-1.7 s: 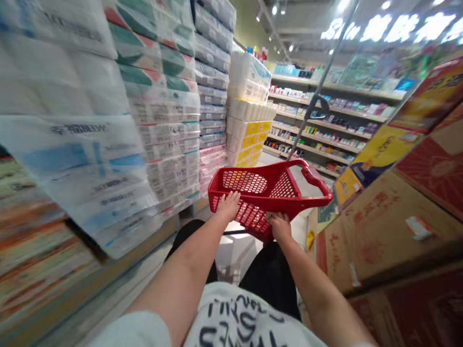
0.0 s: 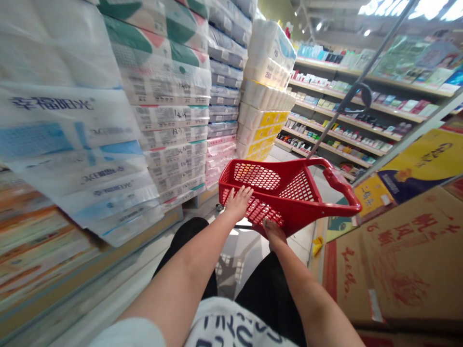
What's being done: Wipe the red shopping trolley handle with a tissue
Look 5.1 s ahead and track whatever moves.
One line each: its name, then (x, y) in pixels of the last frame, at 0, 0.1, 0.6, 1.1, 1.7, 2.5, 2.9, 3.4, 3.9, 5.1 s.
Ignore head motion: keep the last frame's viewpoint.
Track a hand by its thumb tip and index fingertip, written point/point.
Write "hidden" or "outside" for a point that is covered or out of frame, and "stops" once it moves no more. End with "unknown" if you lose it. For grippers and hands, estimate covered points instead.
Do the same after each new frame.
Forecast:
white tissue: (266, 225) (262, 216) (262, 219) (249, 208) (233, 200) (243, 193) (303, 203) (335, 204) (321, 210) (268, 198)
left hand: (243, 202)/(253, 190) (243, 202)/(253, 190) (238, 199)/(248, 188) (229, 198)/(237, 187) (221, 200)/(227, 187) (217, 199)/(225, 186) (217, 198)/(224, 185) (252, 209)/(264, 194) (246, 200)/(256, 188) (271, 191)/(272, 177)
right hand: (266, 227)/(259, 220) (264, 222)/(257, 215) (261, 224)/(255, 216) (252, 217)/(243, 208) (235, 207)/(228, 202) (246, 203)/(242, 198) (307, 207)/(301, 202) (339, 206)/(336, 203) (322, 210)/(322, 208) (270, 187)/(263, 177)

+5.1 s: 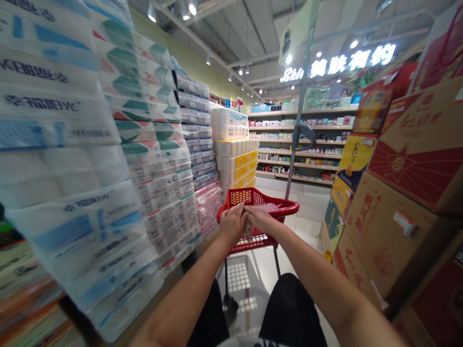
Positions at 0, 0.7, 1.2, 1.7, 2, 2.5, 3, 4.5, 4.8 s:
red shopping trolley: (252, 218) (244, 218) (242, 225) stops
white tissue: (247, 222) (225, 233) (227, 213) (227, 214) (228, 214) (226, 212) (219, 213) (228, 213) (237, 218)
left hand: (246, 214)/(245, 204) (235, 209)/(229, 214) (226, 218)/(223, 218) (223, 209)/(218, 219) (226, 220)/(225, 217) (228, 215)/(224, 220) (214, 216)/(215, 221) (228, 216)/(225, 220) (239, 229)/(235, 215)
right hand: (246, 212)/(240, 207) (256, 206)/(258, 211) (254, 211)/(256, 214) (255, 212)/(257, 212) (257, 212)/(258, 212) (257, 214)/(258, 211) (258, 213)/(259, 210) (248, 221)/(246, 213) (251, 221)/(249, 213)

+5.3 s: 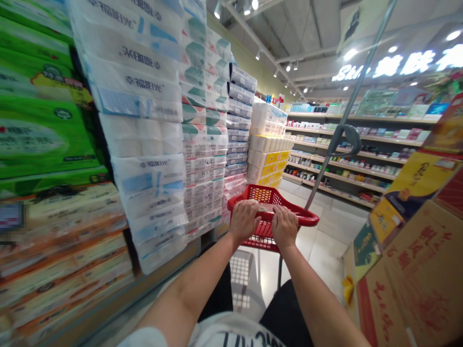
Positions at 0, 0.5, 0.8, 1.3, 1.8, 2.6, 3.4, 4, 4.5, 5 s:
left hand: (262, 216)/(259, 206) (265, 204)/(259, 206) (263, 216)/(262, 206) (265, 206)/(261, 204) (264, 204)/(259, 205) (264, 205)/(259, 199) (263, 202)/(257, 193) (264, 202)/(259, 198) (265, 207)/(259, 203) (267, 209)/(262, 204)

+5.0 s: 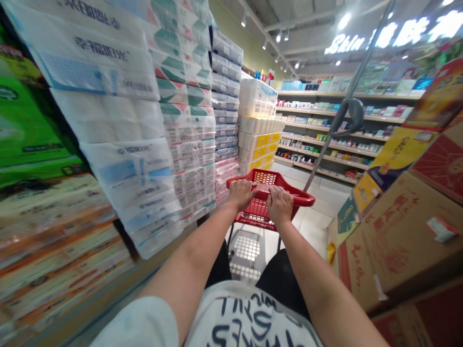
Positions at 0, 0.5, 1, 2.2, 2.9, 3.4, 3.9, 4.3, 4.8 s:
left hand: (258, 190)/(252, 185) (258, 188)/(252, 187) (259, 193)/(254, 187) (256, 188)/(252, 189) (258, 184)/(250, 192) (257, 184)/(249, 190) (256, 189)/(250, 191) (258, 187)/(248, 196) (253, 184)/(247, 190)

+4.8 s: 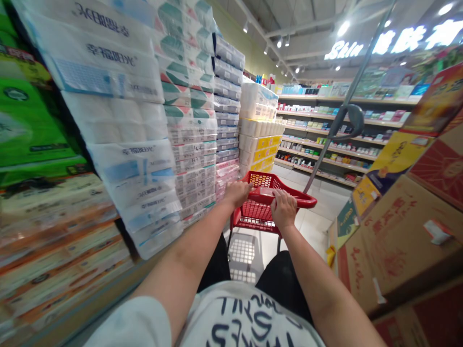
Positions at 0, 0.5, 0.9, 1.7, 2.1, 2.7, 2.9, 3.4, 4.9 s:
left hand: (253, 186)/(247, 193) (257, 190)/(249, 196) (251, 192)/(249, 193) (254, 189)/(248, 193) (256, 196)/(253, 193) (258, 195)/(253, 193) (257, 194)/(253, 193) (260, 199)/(257, 193) (264, 194)/(256, 194)

